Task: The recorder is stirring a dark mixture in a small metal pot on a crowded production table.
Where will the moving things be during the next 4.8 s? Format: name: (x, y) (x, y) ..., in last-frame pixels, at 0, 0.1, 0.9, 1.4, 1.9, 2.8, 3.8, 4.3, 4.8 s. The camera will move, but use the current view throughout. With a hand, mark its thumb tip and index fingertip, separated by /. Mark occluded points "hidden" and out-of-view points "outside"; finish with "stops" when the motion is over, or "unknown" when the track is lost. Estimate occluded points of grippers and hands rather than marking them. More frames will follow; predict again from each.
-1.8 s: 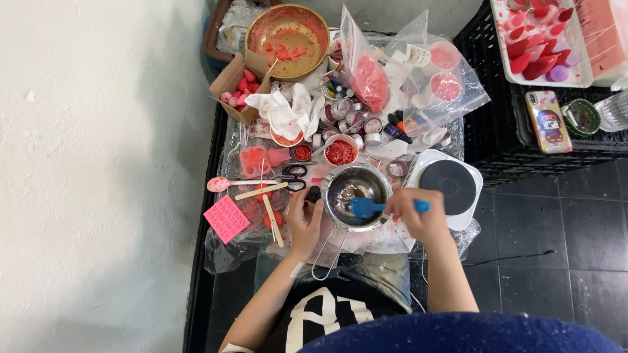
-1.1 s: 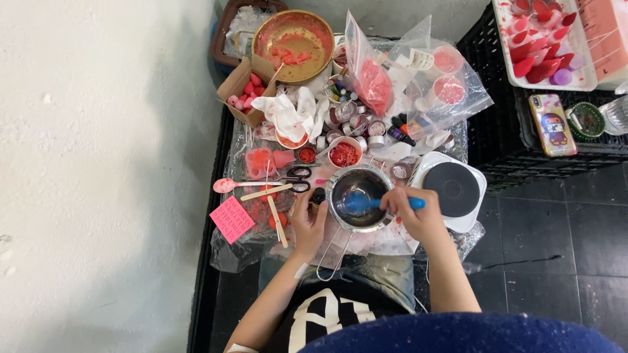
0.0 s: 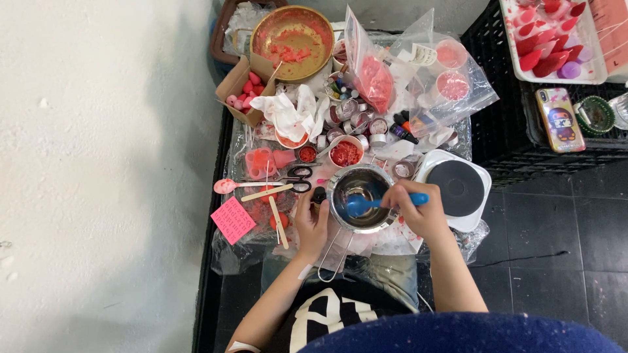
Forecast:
blue silicone spatula: (384, 202) (398, 204) (396, 204) (381, 198) (368, 184) (376, 179) (349, 173) (350, 176) (348, 180)
small steel pot with wire handle: (362, 198) (362, 198) (362, 198) (362, 198) (365, 203) (350, 185) (345, 191) stops
small dark bottle with tan label: (316, 202) (316, 201) (316, 201) (317, 202) (325, 209) (312, 212) (310, 218) stops
black bottle cap: (320, 193) (319, 193) (320, 193) (320, 193) (327, 201) (311, 205) (308, 213) stops
left hand: (326, 201)/(320, 188) (326, 200)/(319, 189) (326, 201)/(319, 189) (329, 200)/(319, 189) (335, 207)/(324, 195) (322, 201)/(322, 205) (318, 207)/(316, 205) stops
right hand: (396, 186)/(396, 204) (415, 184)/(409, 202) (412, 185)/(407, 203) (392, 177)/(393, 197) (365, 155)/(368, 169) (384, 149)/(379, 166) (347, 158)/(350, 151) (349, 161)/(348, 161) (347, 165)/(346, 165)

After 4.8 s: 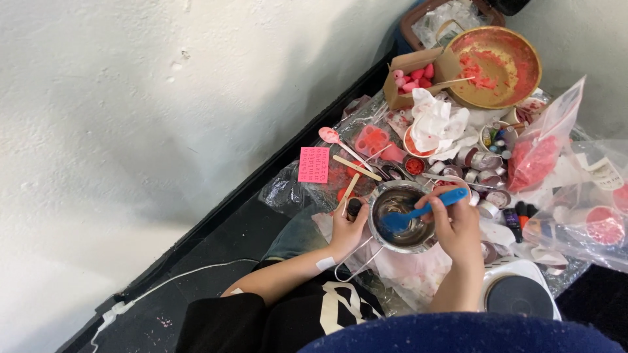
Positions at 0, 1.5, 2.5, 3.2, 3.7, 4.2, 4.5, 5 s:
blue silicone spatula: (424, 209) (449, 255) (472, 261) (456, 261) (452, 255) (467, 249) (462, 253) (469, 256)
small steel pot with wire handle: (403, 216) (436, 227) (435, 230) (433, 229) (435, 229) (434, 231) (434, 233) (434, 237)
small dark bottle with tan label: (352, 212) (381, 212) (377, 213) (378, 213) (379, 214) stops
black bottle cap: (354, 206) (386, 208) (381, 209) (382, 210) (383, 211) stops
left hand: (366, 207)/(365, 205) (398, 215)/(393, 214) (398, 220)/(400, 200) (397, 220)/(399, 202) (397, 221)/(400, 201) (396, 221)/(399, 201) (397, 223)/(397, 205) (398, 226)/(397, 211)
right hand: (434, 197)/(433, 196) (458, 253)/(460, 257) (486, 254)/(482, 261) (465, 255)/(463, 263) (452, 249)/(456, 260) (474, 243)/(474, 251) (468, 245)/(466, 254) (478, 247)/(474, 257)

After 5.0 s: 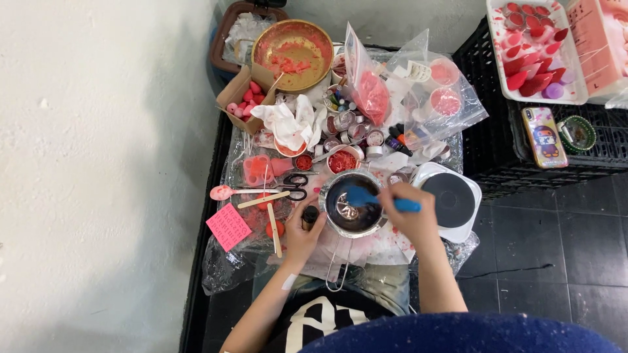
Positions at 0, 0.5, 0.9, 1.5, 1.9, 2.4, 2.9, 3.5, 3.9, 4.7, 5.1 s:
blue silicone spatula: (382, 201) (392, 208) (384, 205) (379, 203) (377, 213) (368, 212) (375, 200) (377, 205) (384, 217) (380, 219) (382, 208)
left hand: (325, 214)/(317, 203) (326, 218)/(323, 217) (322, 220)/(320, 218) (319, 217)/(309, 197) (319, 216)/(312, 198) (319, 217)/(312, 197) (319, 216)/(313, 196) (323, 218)/(316, 197) (321, 217)/(314, 198) (323, 222)/(319, 201) (320, 227)/(308, 206)
right hand: (382, 190)/(386, 199) (396, 189)/(396, 201) (385, 193)/(384, 202) (380, 195)/(381, 202) (377, 196)/(381, 208) (365, 201)/(371, 209) (376, 192)/(375, 196) (378, 196)/(378, 201) (386, 204)/(385, 209) (381, 206)/(381, 216) (387, 190)/(422, 169)

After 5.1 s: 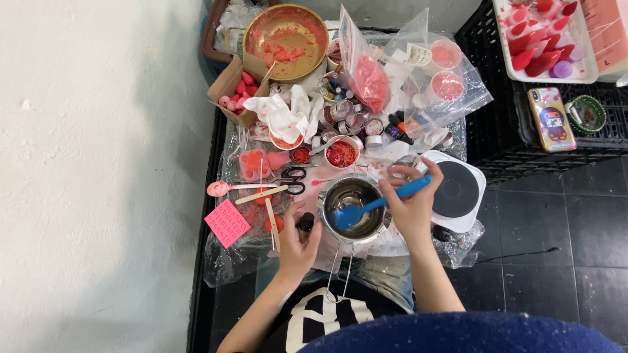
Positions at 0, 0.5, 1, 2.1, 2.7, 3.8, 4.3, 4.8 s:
blue silicone spatula: (381, 201) (375, 182) stops
small dark bottle with tan label: (304, 227) (311, 212) (327, 212) (332, 209) (332, 204) (334, 205) (328, 201) (324, 202)
black bottle cap: (306, 221) (318, 206) (340, 205) (347, 200) (349, 202) (351, 205) (363, 202) (367, 192)
left hand: (318, 224)/(305, 203) (321, 215)/(314, 196) (341, 218)/(333, 197) (340, 217)/(336, 195) (338, 206)/(334, 196) (327, 195)/(336, 201) (316, 190)/(327, 198) (332, 195)/(328, 197)
right hand: (384, 182)/(420, 160) (367, 186)/(410, 150) (344, 202)/(345, 203) (360, 202)/(353, 187) (358, 210)/(356, 201) (356, 214)/(361, 213) (362, 209)/(369, 202) (370, 200)/(376, 185)

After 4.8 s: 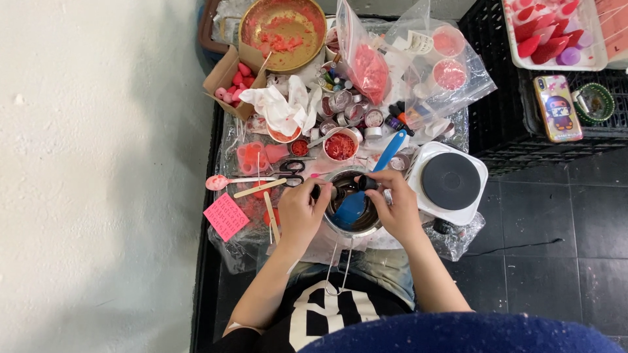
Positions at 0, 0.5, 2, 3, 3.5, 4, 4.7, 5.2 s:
small dark bottle with tan label: (322, 192) (325, 191) (322, 188) (322, 190) (329, 194) (333, 191) (341, 194) (343, 195)
black bottle cap: (366, 182) (362, 185) (359, 184) (349, 191) (343, 194) (352, 189) (358, 191) (359, 193)
left hand: (331, 186)/(326, 188) (335, 185)/(328, 186) (306, 176)/(325, 185) (307, 175)/(327, 190) (316, 178)/(330, 189) (328, 187)/(330, 186) (332, 187)/(334, 204) (335, 189)/(335, 201)
right hand: (369, 191)/(375, 176) (361, 194)/(369, 178) (362, 194)/(361, 177) (354, 201)/(356, 185) (354, 204)/(349, 201) (358, 198)/(358, 185) (375, 189)/(369, 184) (369, 197)/(367, 184)

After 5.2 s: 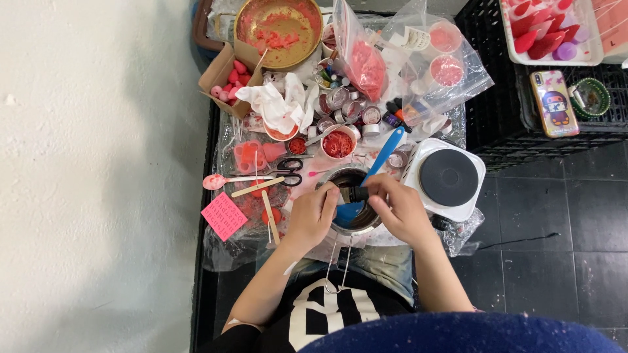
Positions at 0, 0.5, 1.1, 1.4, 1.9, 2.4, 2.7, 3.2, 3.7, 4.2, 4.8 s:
small dark bottle with tan label: (343, 195) (347, 195) (344, 195) (343, 192) (346, 192) (349, 192) (332, 177) (301, 169) (297, 166) (316, 162) (326, 171)
black bottle cap: (360, 193) (364, 195) (361, 193) (364, 188) (365, 189) (364, 187) (342, 166) (296, 155) (292, 150) (316, 145) (331, 153)
crumpled white tissue: (275, 104) (275, 104) (275, 104) (275, 104) (275, 104) (275, 104) (275, 104) (269, 107) (283, 89) (322, 157) (317, 164)
left hand: (336, 190)/(336, 201) (352, 204)/(344, 185) (349, 203)/(341, 185) (351, 202)/(343, 181) (346, 200)/(344, 183) (350, 205)/(348, 183) (337, 192)/(333, 177) (312, 181)/(302, 173) (305, 178)/(301, 168) (324, 175)/(313, 166) (332, 186)/(318, 175)
right hand: (370, 198)/(368, 185) (371, 187)/(371, 195) (365, 187)/(364, 186) (366, 190)/(370, 179) (370, 189)/(375, 183) (372, 180)/(375, 180) (364, 161)/(365, 149) (278, 108)/(282, 99) (299, 97)/(307, 85) (338, 170)/(330, 147) (334, 169)/(328, 168)

